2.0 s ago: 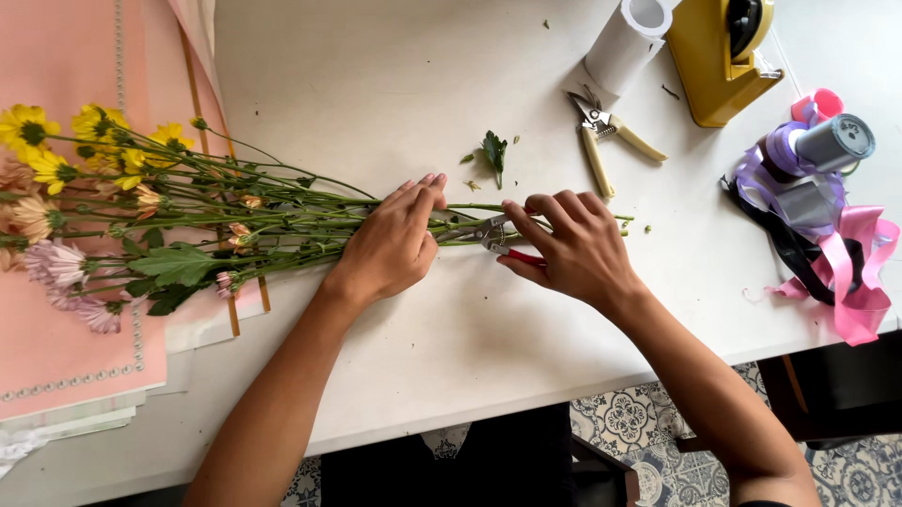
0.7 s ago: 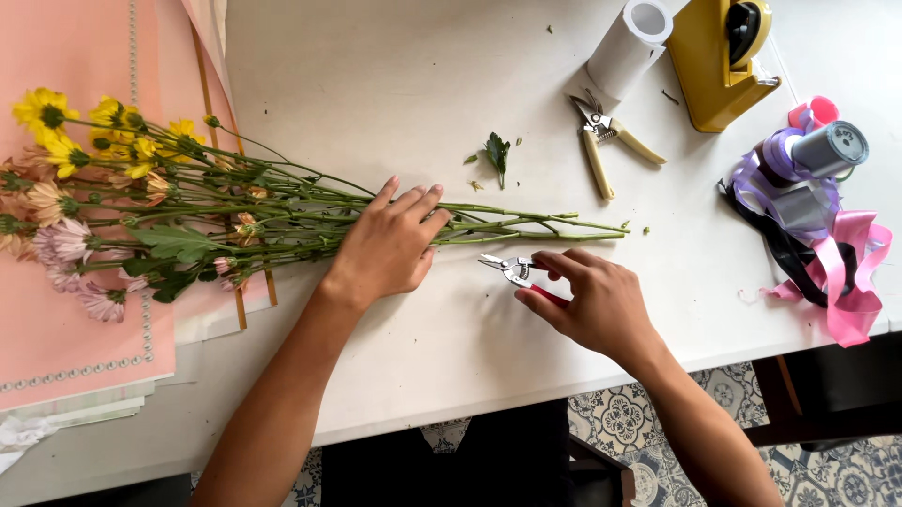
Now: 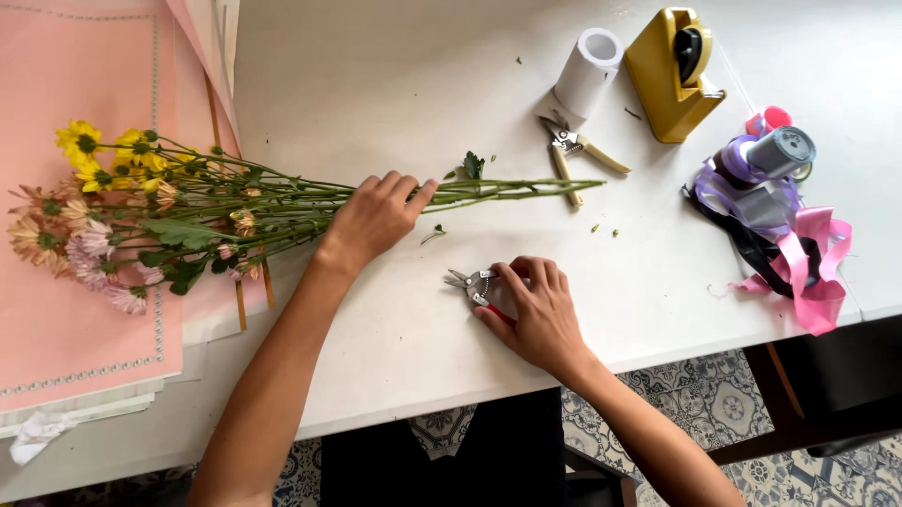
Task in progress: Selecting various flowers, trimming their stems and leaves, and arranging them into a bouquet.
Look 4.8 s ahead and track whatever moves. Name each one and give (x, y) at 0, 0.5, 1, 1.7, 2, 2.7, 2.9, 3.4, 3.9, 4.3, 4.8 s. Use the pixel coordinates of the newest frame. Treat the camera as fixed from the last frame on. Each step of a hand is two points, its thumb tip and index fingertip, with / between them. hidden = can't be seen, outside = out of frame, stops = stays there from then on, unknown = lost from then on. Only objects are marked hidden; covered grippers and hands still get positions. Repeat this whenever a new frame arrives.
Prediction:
small clump of leaf trimmings: (472, 166) (472, 166) (460, 156) (529, 209) (566, 237) hidden hidden hidden (625, 256) (621, 255) (616, 254)
left hand: (408, 199)/(430, 187) (396, 209)/(419, 194) (405, 203)/(429, 186) (400, 207)/(418, 186) (399, 199)/(418, 173) (395, 189)/(414, 161) (394, 190)/(413, 163) (395, 196)/(415, 169) (399, 196)/(419, 170) (401, 205)/(422, 179) (409, 223)/(428, 188)
right hand: (481, 310)/(495, 268) (505, 210)/(511, 186) (452, 166)/(456, 159) (580, 223)/(583, 213) (481, 221)/(479, 224) (518, 176)/(514, 178) (493, 175)/(490, 163) (490, 222)/(491, 212) (541, 225)/(519, 213) (571, 252)/(545, 233) (579, 253)/(611, 225)

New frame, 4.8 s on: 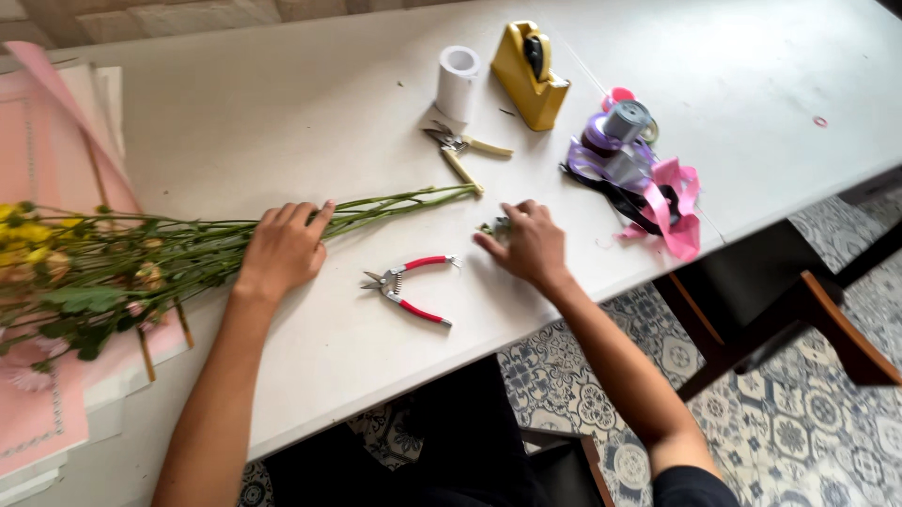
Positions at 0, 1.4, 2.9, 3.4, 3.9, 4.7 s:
small clump of leaf trimmings: (498, 227) (471, 299) (497, 236) (515, 237) hidden hidden
left hand: (320, 244)/(331, 208) outside (469, 302)/(475, 292) (276, 391)/(276, 372) outside outside
right hand: (477, 237)/(501, 207) outside (513, 217)/(511, 215) (425, 228)/(419, 222) outside outside

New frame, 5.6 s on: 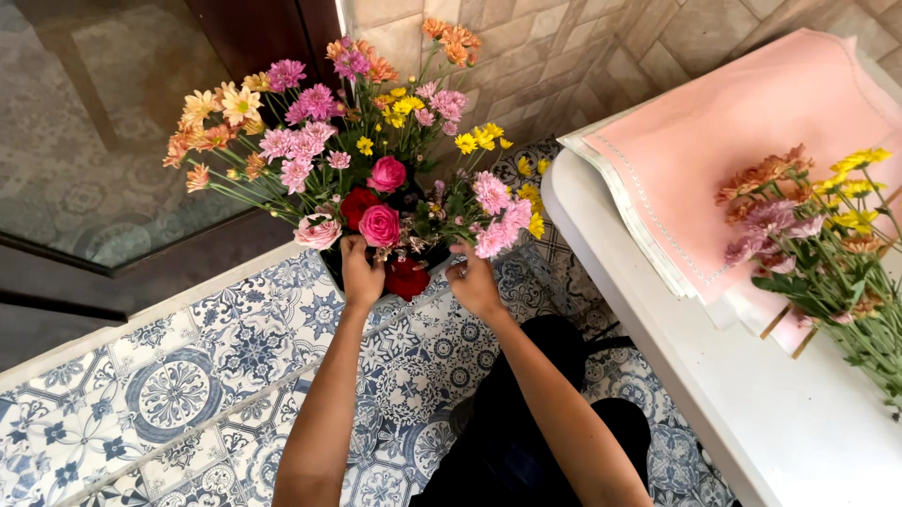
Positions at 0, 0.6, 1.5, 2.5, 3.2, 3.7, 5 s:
magenta chrysanthemum stem: (313, 101) (313, 101) (323, 111) (295, 70) outside outside outside
left hand: (380, 255)/(376, 240) (376, 241)/(380, 219) (369, 167)/(335, 143) (346, 111)/(349, 98) (447, 114)/(469, 94) (406, 127)/(423, 121) (645, 192)/(629, 146)
right hand: (451, 276)/(453, 236) (435, 259)/(451, 235) (409, 248)/(420, 211) (391, 201)/(400, 175) (391, 146)/(388, 141) (464, 61)/(427, 57) (674, 96)/(640, 77)

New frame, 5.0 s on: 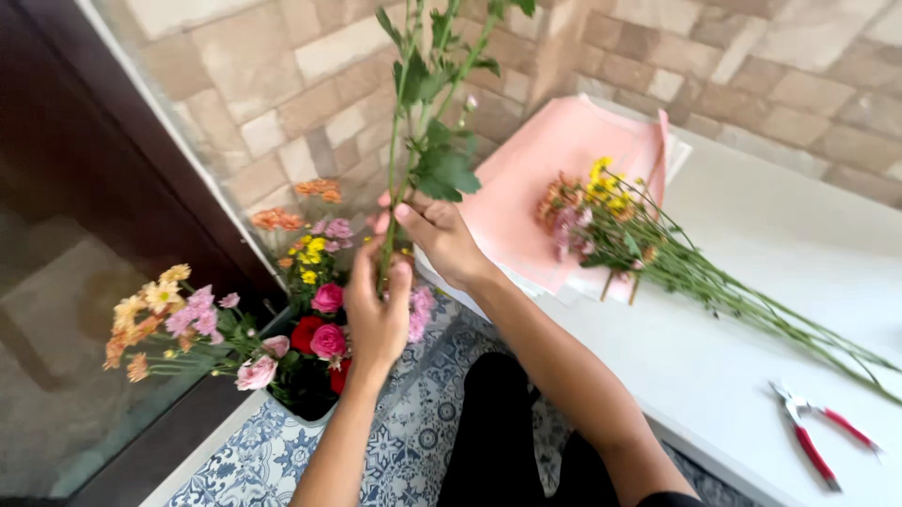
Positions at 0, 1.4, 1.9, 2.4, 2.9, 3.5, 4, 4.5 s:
red-handled pruning snips: (817, 427) (865, 431) outside outside outside outside outside outside
magenta chrysanthemum stem: (420, 127) outside outside outside outside outside outside (894, 302)
left hand: (406, 262)/(393, 238) (863, 382)/(861, 374) (848, 373)/(853, 364) (814, 368)/(835, 371) (803, 372)/(828, 377) (798, 371)/(824, 382) (801, 367)/(822, 378) (791, 363)/(810, 367)
right hand: (397, 206)/(378, 202) (823, 453)/(852, 420) outside (893, 384)/outside (889, 383)/outside outside (889, 400)/outside outside

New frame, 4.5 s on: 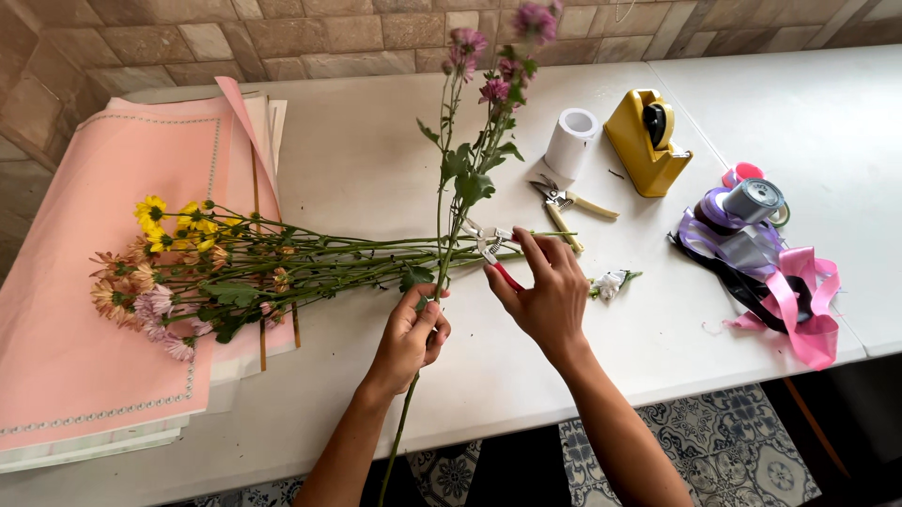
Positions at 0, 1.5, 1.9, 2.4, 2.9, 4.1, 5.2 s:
red-handled pruning snips: (496, 252) (506, 252) (508, 254) (509, 252) (519, 246) (499, 287) (484, 292)
right hand: (491, 263)/(517, 230) (497, 261)/(528, 231) (499, 265)/(531, 236) (500, 264)/(532, 233) (514, 251)/(535, 222) (486, 300)/(500, 257) (489, 295)/(496, 272)

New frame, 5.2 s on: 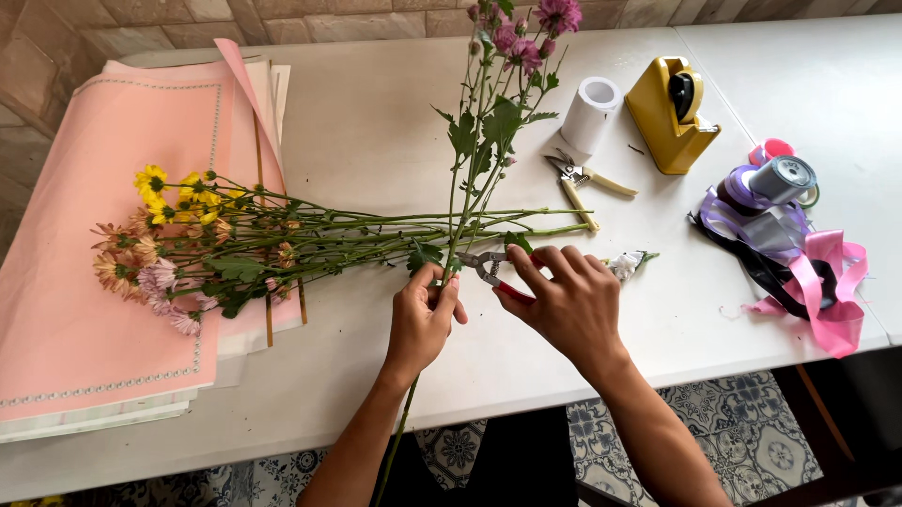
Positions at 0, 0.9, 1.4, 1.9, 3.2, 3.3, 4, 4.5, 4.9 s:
red-handled pruning snips: (498, 273) (513, 302) (521, 309) stops
magenta chrysanthemum stem: (472, 183) (373, 157) (286, 132) (286, 171) (315, 229) (315, 231) (313, 232) (346, 156) (370, 133)
left hand: (454, 282)/(460, 287) (391, 232)/(406, 216) (398, 219)/(398, 213) (377, 197)/(348, 185) (400, 257)/(382, 206) (402, 248)/(384, 204) (386, 224)/(372, 228) (384, 211)/(384, 206) (394, 205)/(381, 216)
right hand: (502, 276)/(511, 253) (510, 325)/(521, 283) (573, 294)/(542, 242) (488, 203)/(476, 196) (478, 223)/(467, 216) (480, 224)/(469, 217) (483, 226)/(469, 219) (499, 181)/(494, 172) (506, 176)/(501, 171)

